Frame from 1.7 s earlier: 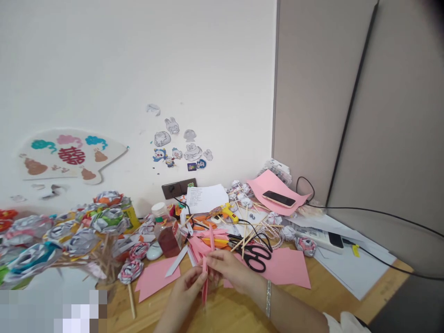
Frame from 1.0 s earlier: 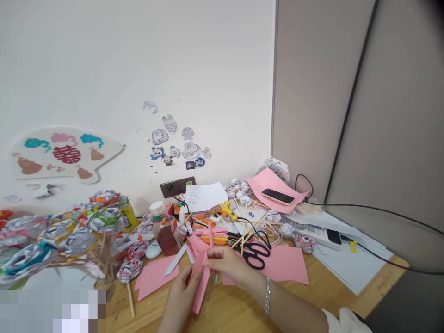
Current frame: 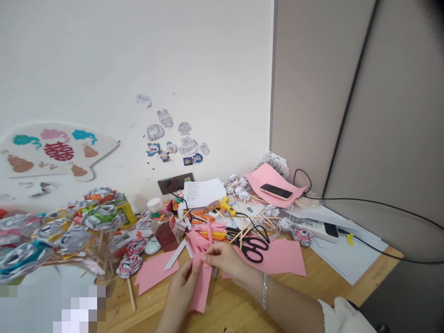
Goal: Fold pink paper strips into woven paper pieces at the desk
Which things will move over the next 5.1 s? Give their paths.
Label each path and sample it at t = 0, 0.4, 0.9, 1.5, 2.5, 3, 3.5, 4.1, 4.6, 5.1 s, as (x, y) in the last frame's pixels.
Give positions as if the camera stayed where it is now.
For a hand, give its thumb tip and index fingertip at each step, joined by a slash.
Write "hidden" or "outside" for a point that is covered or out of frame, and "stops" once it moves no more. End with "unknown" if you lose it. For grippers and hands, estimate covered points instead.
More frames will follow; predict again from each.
pink paper strip: (202, 286) (202, 287) (201, 290) (196, 285) (205, 287) (205, 289) (204, 293) (205, 295) (206, 296) (205, 288)
left hand: (204, 260)/(206, 264) (207, 262)/(207, 268) (205, 264)/(206, 270) (202, 262)/(202, 266) (197, 261)/(203, 262) (205, 262)/(208, 266) (207, 266)/(204, 279) (208, 265)/(203, 284) (208, 265)/(199, 283) (205, 262)/(200, 277)

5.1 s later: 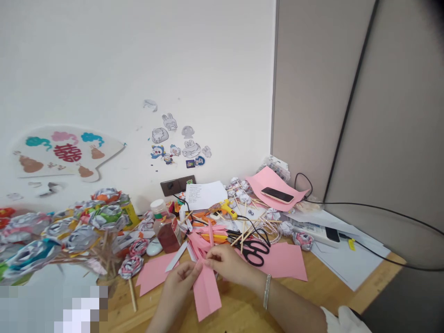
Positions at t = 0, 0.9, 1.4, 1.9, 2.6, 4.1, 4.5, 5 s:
pink paper strip: (206, 290) (207, 260) (202, 275) (204, 276) (203, 283) (203, 284) (202, 285) (200, 282)
left hand: (206, 264)/(201, 279) (205, 265)/(201, 271) (208, 264)/(207, 272) (207, 266)/(211, 264) (212, 269)/(214, 272) (206, 266)/(207, 275) (207, 266)/(206, 276) (205, 263)/(203, 272)
right hand: (206, 262)/(206, 268) (212, 245)/(211, 237) (207, 252)/(211, 266) (209, 245)/(202, 260) (202, 264)/(203, 262) (205, 257)/(205, 266) (205, 261)/(204, 265) (205, 260)/(199, 254)

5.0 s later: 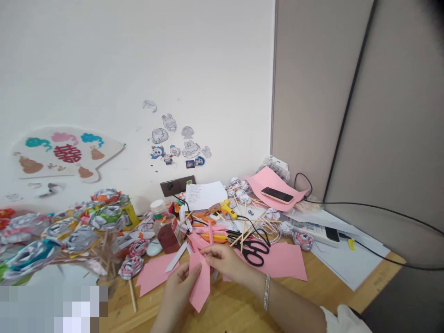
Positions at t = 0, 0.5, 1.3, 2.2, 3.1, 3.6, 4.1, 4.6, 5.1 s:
pink paper strip: (200, 282) (208, 281) (212, 284) (210, 282) (208, 289) (208, 291) (209, 290) (207, 294) (205, 296)
left hand: (205, 264)/(203, 272) (204, 260)/(208, 263) (204, 264)/(210, 264) (208, 266)/(208, 256) (208, 268)/(208, 277) (209, 268)/(200, 283) (210, 267)/(206, 277) (209, 269)/(209, 275) (208, 268)/(206, 286)
right hand: (205, 260)/(199, 254) (205, 261)/(201, 263) (205, 265)/(204, 262) (205, 261)/(202, 258) (207, 259)/(206, 263) (205, 264)/(204, 269) stops

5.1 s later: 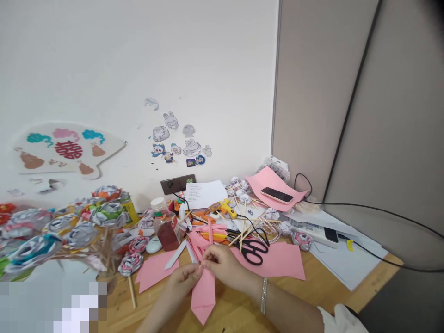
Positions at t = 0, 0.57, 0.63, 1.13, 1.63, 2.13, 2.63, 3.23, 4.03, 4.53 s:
pink paper strip: (204, 293) (202, 284) (202, 284) (200, 259) (201, 262) (199, 259) (199, 261) (202, 266) stops
left hand: (207, 266)/(205, 284) (205, 261)/(205, 273) (205, 262)/(205, 273) (193, 256)/(190, 259) (194, 257)/(191, 257) (191, 255)/(190, 251) (191, 255)/(191, 256) (200, 262)/(201, 263) (198, 263)/(196, 271) (197, 262)/(196, 270)
right hand: (205, 263)/(204, 264) (204, 261)/(200, 258) (203, 261)/(200, 258) (206, 255)/(204, 250) (209, 251)/(207, 251) (209, 249)/(206, 246) (210, 249)/(206, 251) (204, 261)/(205, 261) (207, 262)/(203, 264) (210, 255)/(204, 250)

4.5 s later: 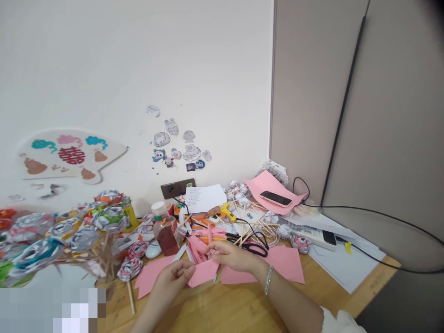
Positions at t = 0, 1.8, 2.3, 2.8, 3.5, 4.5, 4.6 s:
pink paper strip: (203, 272) (195, 264) (199, 259) (198, 264) (201, 267) stops
left hand: (197, 266)/(195, 274) (200, 261)/(197, 268) (191, 261)/(192, 254) (191, 259)/(192, 263) (198, 264)/(196, 272) stops
right hand: (210, 259)/(203, 254) (204, 270)/(204, 265) (208, 255)/(206, 252) (211, 256)/(205, 257) (208, 261)/(205, 263) (206, 260)/(206, 266) (207, 259)/(205, 261)

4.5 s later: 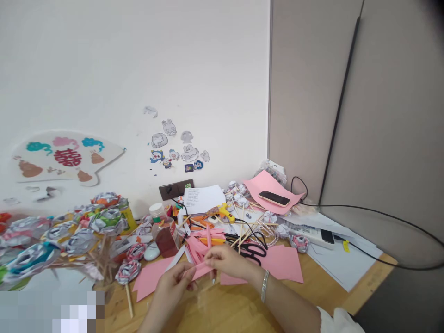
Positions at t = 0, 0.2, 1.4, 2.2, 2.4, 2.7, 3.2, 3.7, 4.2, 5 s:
pink paper strip: (201, 270) (201, 268) (202, 266) (199, 266) (199, 265) (197, 268) (195, 267) (194, 263) (193, 270) (188, 271)
left hand: (198, 267)/(198, 274) (198, 267)/(198, 272) (199, 267)/(198, 273) (197, 267)/(198, 266) (196, 268)/(199, 264) (194, 269)/(195, 268) (194, 266)/(191, 258) (187, 259)/(186, 257) (186, 260)/(190, 261) (178, 259)/(180, 260)
right hand: (205, 262)/(205, 267) (206, 260)/(204, 262) (207, 253)/(208, 262) (204, 260)/(202, 261) (205, 265)/(198, 261) (203, 268)/(197, 268) (201, 267)/(199, 267) (200, 267)/(203, 271) (195, 274)/(203, 285) (196, 276)/(196, 292)

